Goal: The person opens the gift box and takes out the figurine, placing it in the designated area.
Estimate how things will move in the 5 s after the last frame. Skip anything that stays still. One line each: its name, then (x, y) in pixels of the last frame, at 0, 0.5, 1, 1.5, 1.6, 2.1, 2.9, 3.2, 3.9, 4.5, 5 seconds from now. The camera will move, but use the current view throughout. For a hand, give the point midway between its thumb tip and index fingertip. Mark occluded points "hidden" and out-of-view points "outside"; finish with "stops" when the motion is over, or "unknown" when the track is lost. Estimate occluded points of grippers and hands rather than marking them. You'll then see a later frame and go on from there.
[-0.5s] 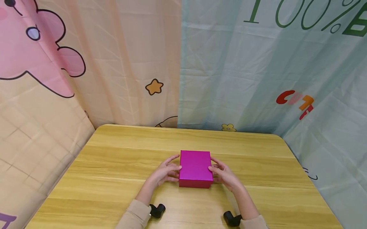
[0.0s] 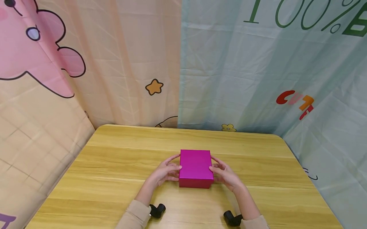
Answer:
magenta gift box lid: (196, 165) (200, 162) (212, 162) (224, 162) (227, 161) (236, 162) (237, 167) (239, 167) (248, 171) (250, 173) (250, 174)
left hand: (179, 162) (182, 157) (194, 160) (207, 159) (210, 159) (215, 158) (220, 162) (223, 163) (233, 169) (235, 170) (235, 172)
right hand: (209, 163) (214, 159) (226, 159) (241, 159) (244, 159) (255, 160) (255, 162) (257, 164) (263, 169) (264, 172) (263, 172)

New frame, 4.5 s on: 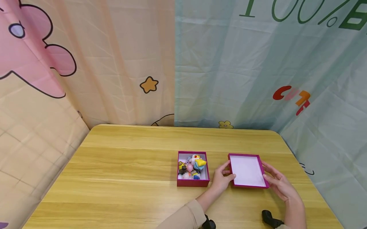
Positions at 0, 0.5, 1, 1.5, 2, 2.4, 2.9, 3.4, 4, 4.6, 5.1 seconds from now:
left hand: (233, 168) (233, 169) (232, 170) (232, 170) (232, 169) (236, 165) (222, 153) (205, 156) (197, 161) stops
right hand: (262, 169) (260, 169) (259, 171) (259, 172) (261, 169) (265, 162) (251, 158) (233, 157) (214, 161) (206, 164) (204, 165)

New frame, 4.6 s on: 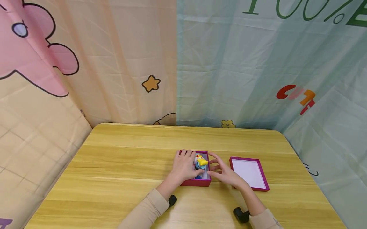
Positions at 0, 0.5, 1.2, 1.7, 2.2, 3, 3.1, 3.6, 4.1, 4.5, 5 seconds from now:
yellow figurine with white hood: (201, 162) (201, 162) (201, 161) (200, 161) (200, 162) (197, 159) (196, 158) (184, 151) (173, 151) (169, 153) (167, 154)
left hand: (199, 163) (199, 163) (199, 162) (199, 161) (200, 162) (196, 159) (195, 159) (183, 152) (171, 151) (167, 154) (166, 155)

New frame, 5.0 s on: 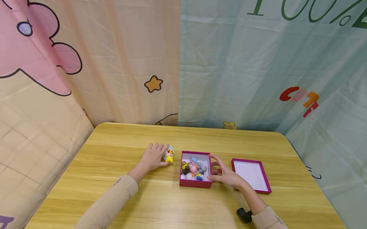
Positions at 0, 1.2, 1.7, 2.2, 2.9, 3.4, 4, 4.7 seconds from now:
left hand: (168, 156) (164, 157) (165, 156) (166, 156) (166, 156) (175, 155) (192, 166) (194, 168)

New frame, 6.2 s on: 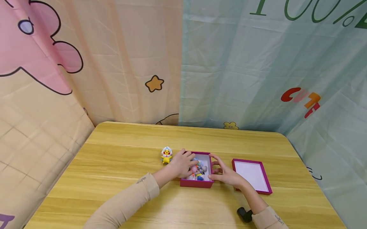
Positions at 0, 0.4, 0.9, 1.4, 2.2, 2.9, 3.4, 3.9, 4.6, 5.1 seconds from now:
small pink figurine: hidden (195, 168) (195, 163) (187, 157) (164, 151) (154, 156) (153, 157) stops

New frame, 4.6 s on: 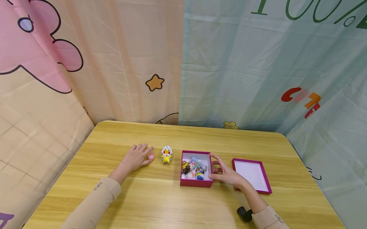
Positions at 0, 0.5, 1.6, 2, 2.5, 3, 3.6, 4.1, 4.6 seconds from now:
left hand: (150, 156) (151, 157) (153, 151) (168, 150) (187, 158) (196, 169) (199, 173) stops

